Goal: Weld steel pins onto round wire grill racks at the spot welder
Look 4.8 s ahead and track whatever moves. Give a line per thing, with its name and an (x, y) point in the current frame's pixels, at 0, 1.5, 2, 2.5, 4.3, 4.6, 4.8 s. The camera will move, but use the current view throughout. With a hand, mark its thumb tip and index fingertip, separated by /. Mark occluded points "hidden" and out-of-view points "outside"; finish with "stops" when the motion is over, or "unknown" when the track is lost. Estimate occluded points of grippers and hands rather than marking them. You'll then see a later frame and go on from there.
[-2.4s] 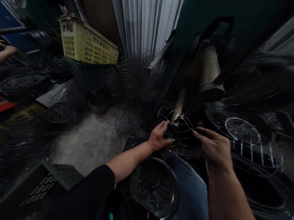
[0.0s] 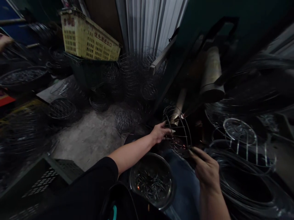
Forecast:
round wire grill rack: (177, 130) (177, 127) (174, 124) (175, 124) (178, 128) stops
left hand: (174, 132)/(172, 124) (183, 143)/(165, 121) (183, 137)/(159, 120) unknown
right hand: (188, 151)/(190, 148) (196, 137)/(200, 135) (192, 128)/(195, 125) (195, 128)/(196, 125) (197, 132)/(200, 129) (189, 122)/(192, 120) (192, 122)/(194, 120)

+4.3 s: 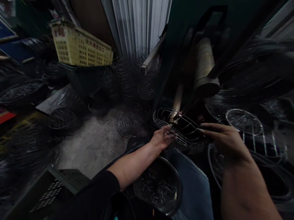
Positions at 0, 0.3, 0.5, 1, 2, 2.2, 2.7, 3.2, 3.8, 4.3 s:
left hand: (171, 124)/(169, 129) (166, 120)/(167, 127) (167, 121)/(169, 127) (162, 120)/(169, 126) (177, 137)/(171, 123) (179, 140)/(170, 122) (176, 136)/(168, 119) (176, 135)/(166, 120) (177, 132)/(167, 121) (176, 132)/(166, 123)
right hand: (196, 131)/(199, 126) (187, 121)/(190, 118) (190, 121)/(192, 117) (189, 122)/(192, 119) (190, 126)/(192, 123) (189, 125)/(193, 122) (178, 115)/(184, 116) (198, 138)/(200, 133) (192, 128)/(195, 124) (195, 131)/(197, 127)

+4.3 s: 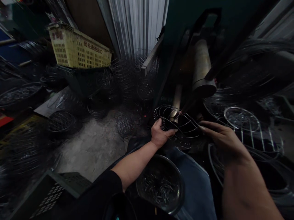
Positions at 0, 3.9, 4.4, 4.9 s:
round wire grill rack: (250, 133) hidden (187, 155) (166, 130)
left hand: (178, 131)/(167, 122) (96, 162)/(93, 160) (152, 158)/(146, 124) (151, 128)/(148, 117)

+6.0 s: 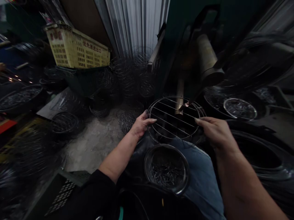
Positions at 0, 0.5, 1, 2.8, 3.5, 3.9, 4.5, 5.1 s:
round wire grill rack: (176, 119) (178, 114) (183, 116) (181, 111) (181, 112) (180, 112) (182, 108) (180, 105)
left hand: (157, 120)/(154, 111) (165, 116)/(156, 114) (168, 116)/(157, 115) (168, 112)/(158, 107) (167, 113)/(158, 110) (165, 114)/(158, 110) (164, 111)/(156, 106) (167, 107)/(156, 107)

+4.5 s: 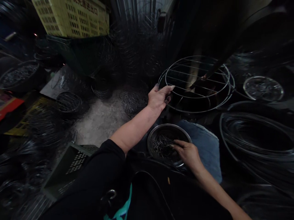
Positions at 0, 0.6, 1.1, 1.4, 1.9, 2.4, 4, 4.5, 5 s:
round wire grill rack: (197, 81) (195, 78) (198, 75) (196, 69) (197, 67) (199, 64) (196, 68) (199, 68) (201, 67)
short steel pin: hidden hidden (206, 98) (195, 96) (196, 89) (198, 85) hidden hidden hidden
short steel pin: hidden hidden hidden hidden hidden hidden hidden (184, 132) (199, 89)
left hand: (174, 86)/(163, 82) (178, 81)/(164, 82) (182, 79)/(167, 79) (181, 77)/(166, 76) (181, 73)/(167, 74) (182, 68)/(169, 71) (177, 67)/(165, 67) (182, 74)/(170, 72) (187, 73)/(172, 73)
right hand: (173, 145)/(171, 143) (217, 145)/(210, 148) (211, 100)/(208, 99) (196, 98)/(196, 97) (198, 89)/(197, 91) (200, 85)/(200, 87) (168, 146)/(164, 148) (187, 132)/(184, 131) (201, 88)/(200, 89)

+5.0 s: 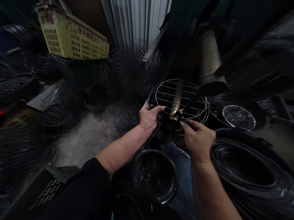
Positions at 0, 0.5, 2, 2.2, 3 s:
round wire grill rack: (179, 103) (177, 99) (180, 100) (177, 101) (173, 103)
left hand: (167, 107)/(155, 104) (165, 103)/(154, 99) (154, 89)/(155, 92) (156, 94)/(150, 93) (163, 105)/(150, 102)
right hand: (180, 121)/(181, 120) (178, 120)/(180, 121) (161, 152)/(161, 151) (151, 167)/(151, 168) (177, 121)/(176, 120)

